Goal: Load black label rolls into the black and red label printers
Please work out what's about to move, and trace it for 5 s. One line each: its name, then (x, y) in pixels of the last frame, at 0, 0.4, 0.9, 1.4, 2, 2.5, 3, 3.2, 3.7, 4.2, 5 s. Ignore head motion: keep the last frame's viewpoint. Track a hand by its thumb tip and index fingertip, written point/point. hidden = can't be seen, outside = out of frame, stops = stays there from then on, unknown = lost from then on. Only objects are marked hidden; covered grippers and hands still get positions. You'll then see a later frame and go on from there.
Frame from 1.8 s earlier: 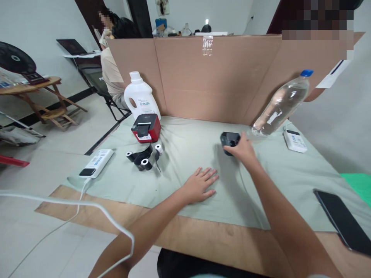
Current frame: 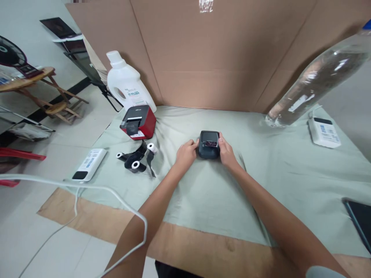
black label roll: hidden hidden hidden hidden hidden hidden hidden hidden (213, 137) (211, 137) (115, 184)
left hand: (192, 149)/(200, 141) (192, 149)/(200, 142) (190, 148)/(201, 142) (192, 146)/(200, 140) (194, 148)/(199, 133) (200, 138)/(199, 126) (208, 139)/(210, 138) (208, 140)/(211, 137) (207, 137)/(212, 133) (207, 135)/(214, 134) (127, 181)/(119, 174)

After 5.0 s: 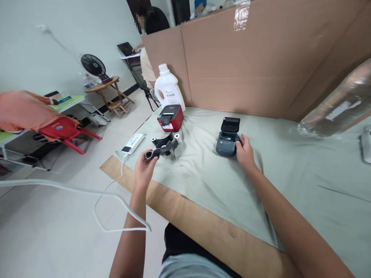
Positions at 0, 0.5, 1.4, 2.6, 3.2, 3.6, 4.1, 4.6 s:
black label roll: (150, 155) (140, 157) hidden (145, 159) stops
black label roll: (165, 149) (165, 149) (165, 149) (228, 138) stops
left hand: (158, 156)/(153, 151) (147, 156)/(141, 154) (158, 153)/(152, 146) (226, 138)/(220, 140) (224, 149)/(219, 141) (225, 150)/(220, 141) (225, 151)/(220, 142) (225, 152)/(224, 145)
right hand: (236, 141)/(240, 134) (237, 141)/(239, 134) (236, 141)/(238, 134) (227, 141)/(224, 135) (228, 133)/(225, 130) (228, 135)/(225, 132) (229, 137)/(226, 133) (237, 124)/(236, 122)

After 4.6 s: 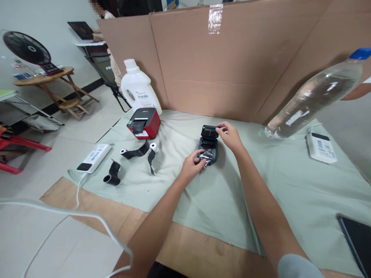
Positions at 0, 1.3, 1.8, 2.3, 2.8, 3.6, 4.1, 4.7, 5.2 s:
black label printer: (209, 148) (225, 142) (283, 155) (290, 158) stops
red label printer: (144, 124) (144, 124) (144, 124) (143, 123) (169, 120) (207, 148) stops
left hand: (206, 160)/(205, 152) (211, 176)/(215, 176) (206, 167)/(210, 167) (133, 121)/(132, 123) (153, 121)/(158, 127) (191, 145)/(191, 152) (193, 146)/(187, 150) (200, 135)/(197, 136) (205, 130)/(199, 128)
right hand: (216, 130)/(215, 128) (221, 148)/(232, 135) (272, 153)/(293, 143) unknown

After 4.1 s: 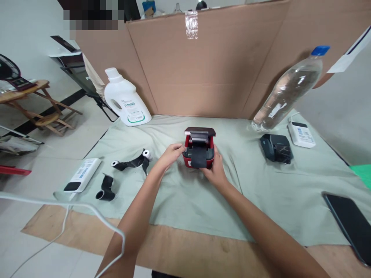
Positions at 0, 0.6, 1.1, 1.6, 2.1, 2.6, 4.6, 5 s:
black label roll: (116, 165) (116, 165) (116, 165) (116, 165) hidden hidden (195, 151) (202, 150)
black label roll: (199, 144) (199, 140) (199, 137) (198, 142) (161, 126) (129, 144) (134, 146) (134, 146)
left hand: (187, 149)/(180, 153) (191, 136)/(189, 138) (196, 131)/(190, 130) (196, 144)/(203, 143) (164, 131)/(162, 120) (137, 148)/(130, 144) (201, 144)/(203, 143) (195, 168)/(204, 157)

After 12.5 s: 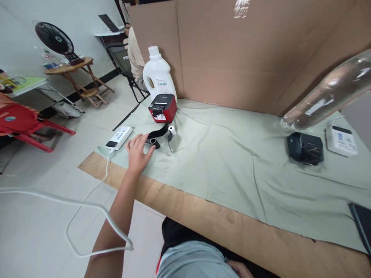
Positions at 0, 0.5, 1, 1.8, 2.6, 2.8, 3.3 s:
black label printer: (305, 148) (305, 148) (305, 148) (258, 140) (221, 139) stops
left hand: (153, 145)/(149, 134) (164, 149)/(165, 142) (207, 165)/(212, 158) (216, 181)/(222, 167) (206, 149)/(210, 149) (209, 134)/(210, 136) (215, 133)/(211, 136)

